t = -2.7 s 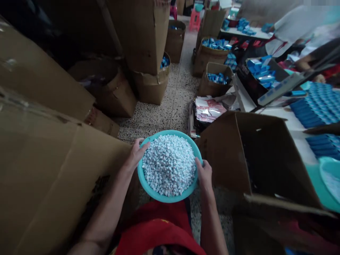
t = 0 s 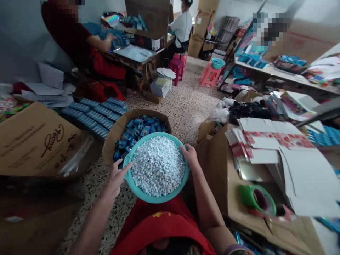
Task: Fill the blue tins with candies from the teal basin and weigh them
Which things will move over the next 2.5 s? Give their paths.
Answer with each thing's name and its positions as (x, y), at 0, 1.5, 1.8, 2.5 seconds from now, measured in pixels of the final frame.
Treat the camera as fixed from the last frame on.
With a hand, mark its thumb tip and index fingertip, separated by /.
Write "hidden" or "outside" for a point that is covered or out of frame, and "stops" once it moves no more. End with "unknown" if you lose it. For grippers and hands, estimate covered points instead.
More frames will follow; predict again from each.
teal basin of white candies: (157, 167) (190, 81) (204, 78) (240, 71)
left hand: (132, 162)/(122, 158) (189, 65)/(185, 67) unknown
right hand: (181, 146)/(183, 151) (206, 77)/(206, 80) (220, 74)/(219, 77) (253, 69)/(250, 73)

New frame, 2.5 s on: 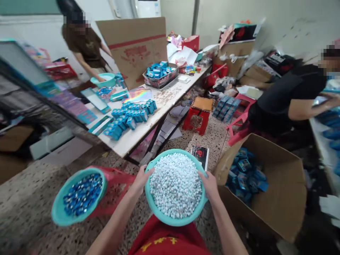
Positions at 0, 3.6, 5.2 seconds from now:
teal basin of white candies: (176, 187) (170, 76) (170, 76)
left hand: (154, 167)/(149, 166) (157, 94)/(156, 96) (179, 90)/(180, 90)
right hand: (199, 172)/(200, 176) (199, 86)/(200, 89) (185, 78)/(184, 82)

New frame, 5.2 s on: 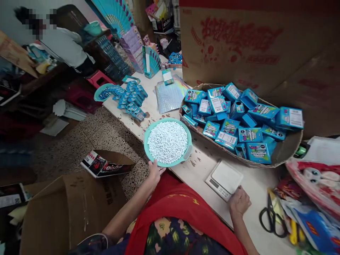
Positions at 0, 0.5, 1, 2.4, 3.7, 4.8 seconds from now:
blue candy tin: hidden hidden hidden hidden (237, 150) (189, 146)
left hand: (156, 159)/(156, 161) (142, 142)/(139, 141) (171, 110)/(168, 103) (180, 138)/(177, 132) (161, 127)/(163, 130) (160, 128)/(160, 131)
right hand: (238, 190)/(237, 186) (232, 175)/(234, 174) unknown

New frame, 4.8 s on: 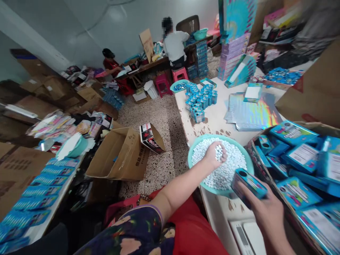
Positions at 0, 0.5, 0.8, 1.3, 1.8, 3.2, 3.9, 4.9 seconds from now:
blue candy tin: (248, 188) (231, 171) (231, 170) (233, 171) (235, 171) (250, 188) (234, 174) (240, 174)
handful of white candies: (219, 152) (225, 156) (228, 158) (230, 159) (232, 161) (224, 158) (230, 158) (237, 163)
left hand: (220, 143)/(219, 147) (232, 145)/(227, 149) (234, 145)/(228, 148) (238, 144)/(232, 150) (237, 146)/(236, 151) (228, 156)/(226, 158) (235, 147)/(232, 154) (239, 145)/(241, 154)
right hand: (238, 183)/(245, 179) (229, 174)/(230, 166) (230, 173)/(231, 165) (228, 173)/(233, 166) (230, 173)/(234, 167) (245, 188)/(253, 184) (230, 175)/(235, 169) (235, 175)/(240, 169)

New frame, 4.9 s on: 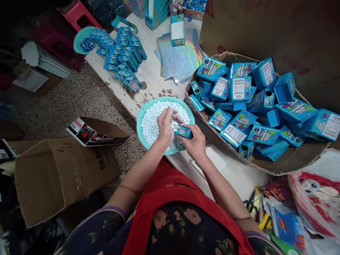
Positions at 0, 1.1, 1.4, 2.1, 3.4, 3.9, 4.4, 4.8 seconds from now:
blue candy tin: (183, 132) (185, 133) (188, 135) (198, 134) (182, 134) stops
left hand: (170, 106)/(177, 114) (180, 106)/(181, 110) (173, 106)/(177, 109) (184, 119)/(183, 110) (172, 109)/(169, 117) (164, 104)/(166, 116) (172, 107)/(170, 116) (176, 106)/(174, 118)
right hand: (180, 135)/(181, 127) (178, 136)/(182, 127) (182, 137)/(186, 129) (193, 139)/(199, 130) (178, 136)/(180, 128) (179, 136)/(182, 128) (177, 135)/(178, 127) (178, 135)/(180, 127)

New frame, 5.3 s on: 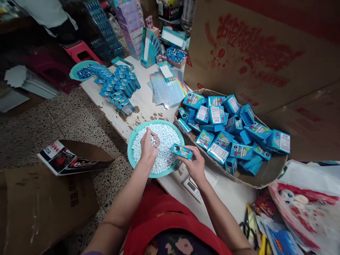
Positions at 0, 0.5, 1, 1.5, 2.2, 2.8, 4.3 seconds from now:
blue candy tin: (182, 152) (211, 175) (211, 182) (211, 182) (204, 182) (194, 172) (137, 107)
handful of white candies: (154, 141) (158, 145) (160, 145) (155, 148) (207, 173) (196, 165) hidden
left hand: (150, 126)/(153, 136) (155, 130)/(157, 139) (155, 132)/(159, 140) (150, 136)/(154, 143) (211, 157)/(206, 167) (197, 149)/(194, 161) (148, 124)/(146, 118)
right hand: (178, 156)/(183, 148) (211, 180)/(216, 173) (227, 184)/(235, 177) (240, 161)/(250, 155) (205, 184)/(206, 177) (198, 178)/(198, 170) (190, 125)/(199, 106)

